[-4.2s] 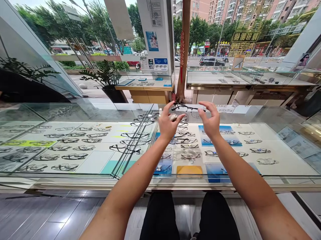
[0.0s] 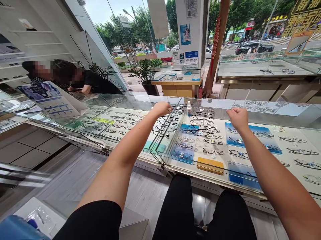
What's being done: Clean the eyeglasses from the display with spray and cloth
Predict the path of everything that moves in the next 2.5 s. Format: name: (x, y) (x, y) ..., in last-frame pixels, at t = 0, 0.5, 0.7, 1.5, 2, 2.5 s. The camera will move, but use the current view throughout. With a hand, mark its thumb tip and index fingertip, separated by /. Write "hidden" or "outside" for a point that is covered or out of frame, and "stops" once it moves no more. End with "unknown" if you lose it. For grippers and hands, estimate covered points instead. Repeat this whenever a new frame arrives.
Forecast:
dark thin-framed eyeglasses: hidden hidden (173, 108) (210, 104) (216, 108) (217, 114)
small beige cleaning cloth: hidden hidden hidden (199, 102) (204, 110) (206, 111)
left hand: (168, 112)/(170, 112) (170, 112)/(170, 112) (169, 110)/(169, 110) (214, 98)/(208, 102) (218, 108)/(211, 111) (220, 114)/(215, 116)
right hand: (227, 112)/(238, 116) (227, 112)/(237, 116) (227, 112)/(237, 116) (222, 104)/(230, 114) (227, 102)/(225, 102) (224, 105)/(221, 100)

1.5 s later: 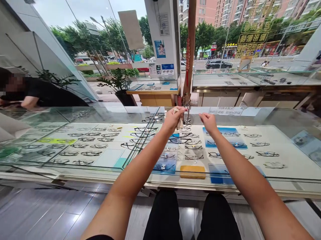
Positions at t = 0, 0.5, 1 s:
dark thin-framed eyeglasses: (185, 113) (191, 116) (192, 122)
small beige cleaning cloth: (175, 111) (181, 119) (183, 119)
left hand: (188, 108)/(184, 111) (193, 116)/(188, 120) (195, 121)/(191, 124)
right hand: (197, 112)/(204, 121) (200, 110)/(199, 110) (197, 113)/(195, 109)

